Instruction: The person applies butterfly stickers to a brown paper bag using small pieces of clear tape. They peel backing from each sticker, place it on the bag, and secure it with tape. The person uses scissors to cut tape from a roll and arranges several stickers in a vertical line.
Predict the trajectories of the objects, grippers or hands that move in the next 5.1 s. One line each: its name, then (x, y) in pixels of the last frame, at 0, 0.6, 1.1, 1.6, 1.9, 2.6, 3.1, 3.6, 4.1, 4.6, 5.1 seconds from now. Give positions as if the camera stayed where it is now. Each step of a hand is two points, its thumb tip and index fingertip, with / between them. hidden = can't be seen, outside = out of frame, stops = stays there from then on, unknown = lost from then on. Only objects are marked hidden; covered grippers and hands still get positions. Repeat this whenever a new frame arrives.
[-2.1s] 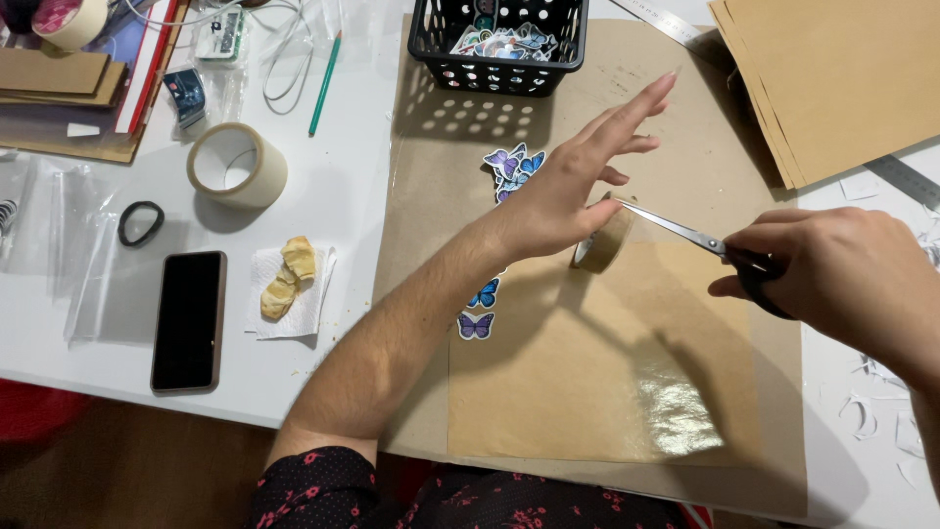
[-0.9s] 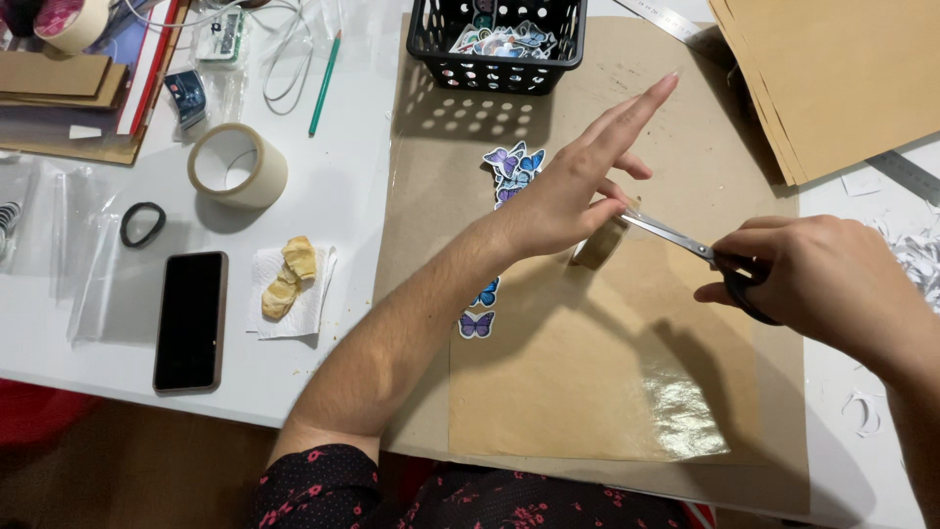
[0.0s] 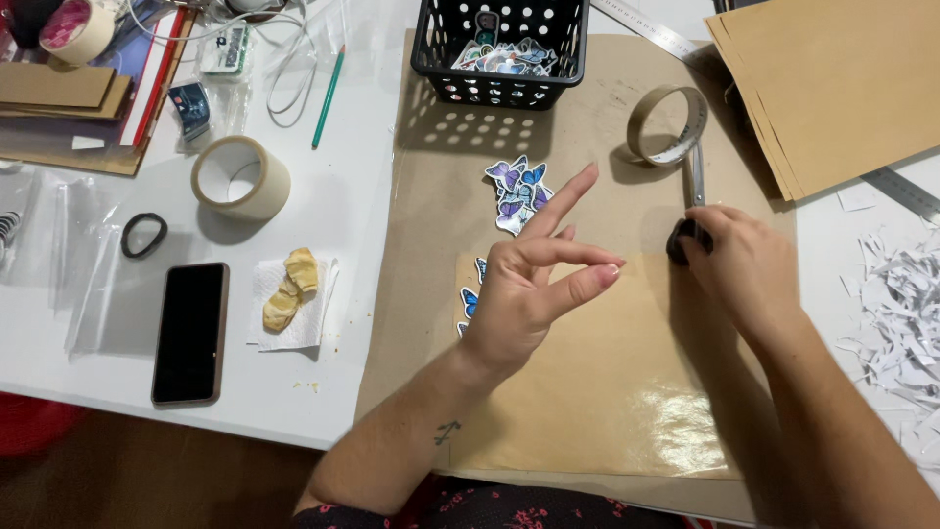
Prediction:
small piece of clear tape: hidden (646, 263) (615, 289) (607, 332) (603, 332) (601, 320) (605, 321) (597, 336) (594, 340) (599, 338) hidden
left hand: (614, 274)/(620, 263) (625, 267)/(639, 267) (562, 273)/(566, 275) (573, 322)/(616, 354) (577, 323)/(616, 346) (591, 337)/(612, 341) (608, 332)/(594, 330) (587, 340)/(581, 348) (585, 345)/(578, 347) (593, 339)/(574, 350) (480, 219)/(474, 217)
right hand: (688, 238)/(690, 217) (649, 280)/(674, 249) (637, 290)/(635, 291) (619, 313)/(618, 333) (620, 317)/(617, 337) (634, 300)/(618, 310) (616, 328)/(614, 331) (607, 335)/(621, 337) (612, 356)/(615, 340) (624, 340)/(613, 331) (542, 243)/(546, 193)

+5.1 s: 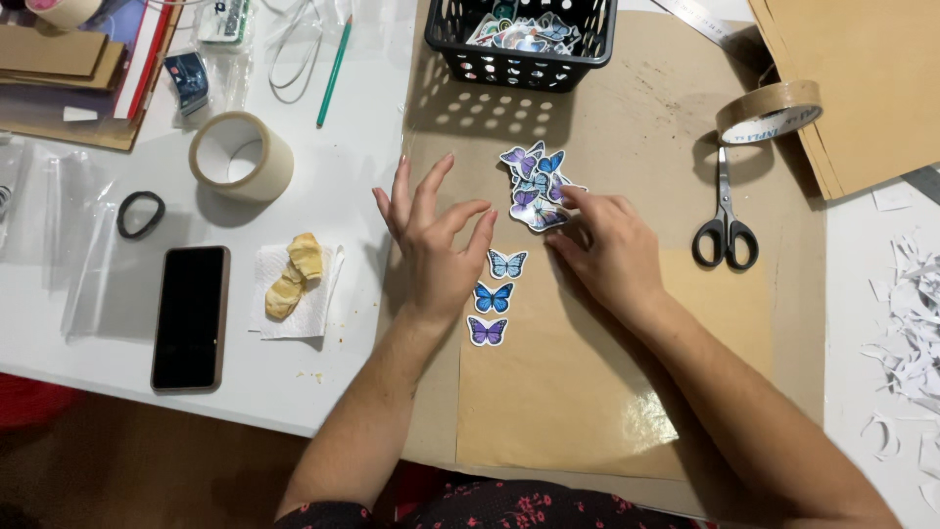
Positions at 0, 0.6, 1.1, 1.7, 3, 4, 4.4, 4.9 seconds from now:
purple butterfly sticker: (568, 195) (568, 195) (568, 195) (561, 282) (570, 268) (553, 264) stops
left hand: (493, 211)/(487, 209) (491, 222)/(486, 215) (482, 217)/(479, 209) (558, 282)/(551, 287) (547, 265)/(536, 259) (528, 277)/(541, 267) (528, 273)/(543, 264) (534, 267)/(557, 246)
right hand: (556, 238)/(563, 186) (536, 219)/(550, 153) (571, 209)/(598, 148) (570, 295)/(572, 288) (589, 270)/(593, 267) (569, 266)/(569, 249) (566, 271)/(556, 265) (584, 249)/(586, 233)

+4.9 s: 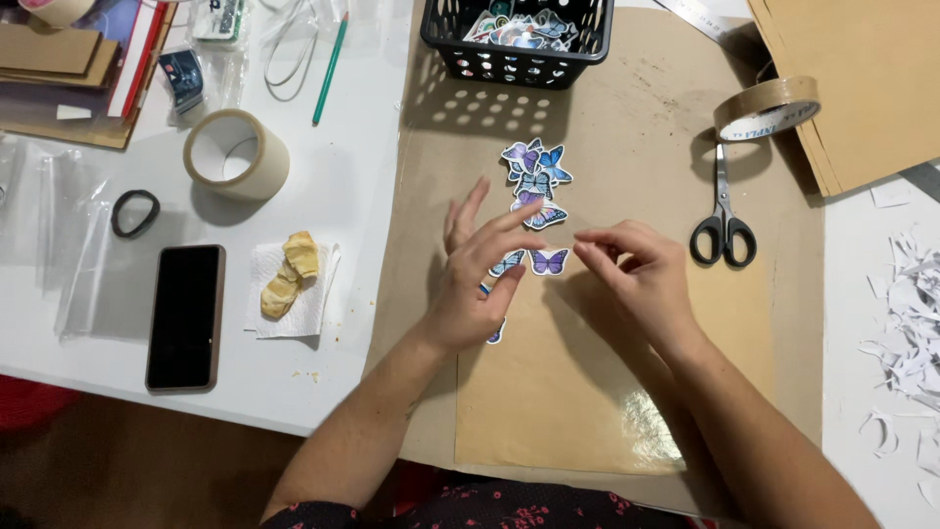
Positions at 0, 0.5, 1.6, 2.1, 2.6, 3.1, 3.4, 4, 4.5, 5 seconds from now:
small piece of clear tape: hidden (557, 219) (555, 281) (565, 283) (561, 282) (549, 280) (547, 301) (552, 307) hidden hidden
left hand: (526, 266)/(548, 245) (525, 291)/(518, 215) (543, 292)/(536, 301) (563, 275)/(564, 288) (554, 275)/(560, 280) (540, 277)/(545, 283) (543, 302)/(546, 299) (542, 285)/(557, 301) (454, 200)/(451, 207) (476, 214)/(465, 207)
right hand: (577, 248)/(578, 231) (572, 216)/(564, 206) (574, 273)/(566, 277) (572, 277)/(565, 279) (566, 281)/(563, 276) (557, 283)/(556, 282) (561, 306)/(589, 312) (565, 307)/(586, 318) (541, 197)/(553, 137) (554, 176)/(576, 126)

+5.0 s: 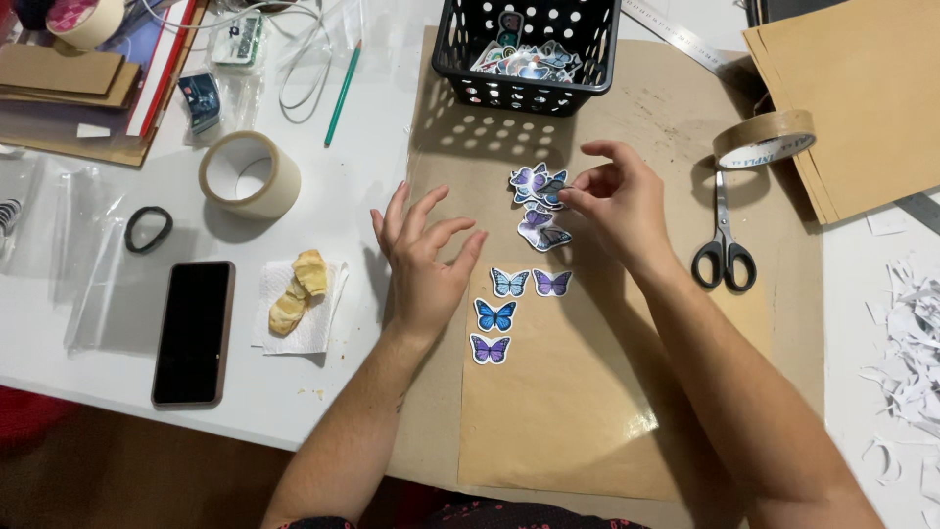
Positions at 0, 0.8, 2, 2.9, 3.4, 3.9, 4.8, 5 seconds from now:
light blue butterfly sticker: (551, 191) (560, 393) (560, 371) (608, 283) (598, 286) (600, 283) (622, 288) (622, 288)
left hand: (484, 234)/(474, 227) (540, 371)/(551, 387) (547, 359)/(555, 362) (567, 324)/(556, 279) (583, 346)/(565, 280) (599, 356)/(586, 282) (585, 323)/(555, 266) (573, 320)/(571, 206)
right hand: (560, 198)/(582, 150) (590, 403)/(596, 389) (576, 375)/(589, 352) (617, 290)/(630, 259) (604, 287)/(607, 272) (608, 286)/(612, 273) (620, 266)/(634, 254) (709, 214)/(711, 218)

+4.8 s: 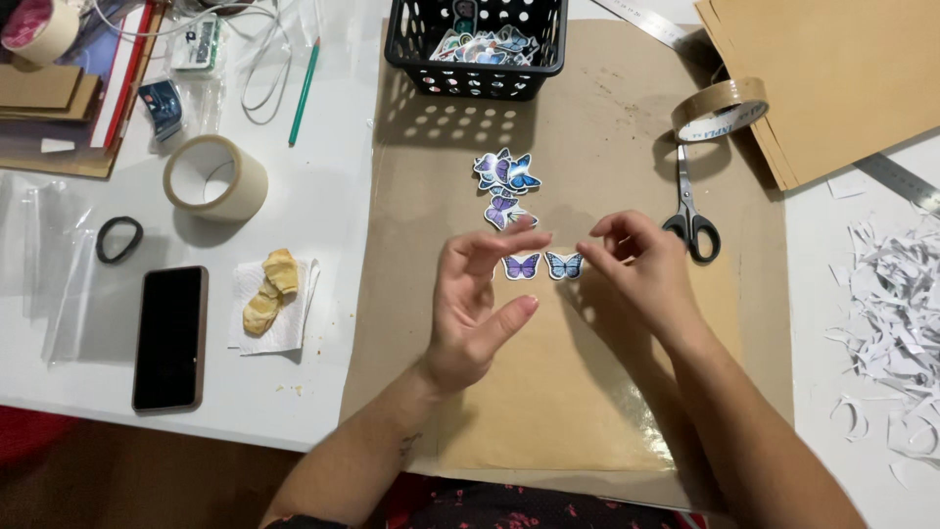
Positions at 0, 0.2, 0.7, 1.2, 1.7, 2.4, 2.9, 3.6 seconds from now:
small piece of clear tape: hidden (571, 213) (647, 181) (630, 269) (584, 343) (581, 335) (579, 335) hidden
left hand: (538, 304)/(504, 250) (510, 300)/(498, 188) (561, 300)/(547, 115) (529, 247)/(526, 245) (548, 340)/(574, 354) (572, 331)/(575, 330) (566, 341)/(572, 343) (536, 305)/(533, 320)
right hand: (584, 248)/(597, 235) (649, 189)/(651, 193) (658, 193)/(663, 171) (645, 274)/(642, 272) (600, 333)/(594, 341) (594, 344)/(592, 350) (593, 344)/(592, 338) (580, 325)/(577, 324)

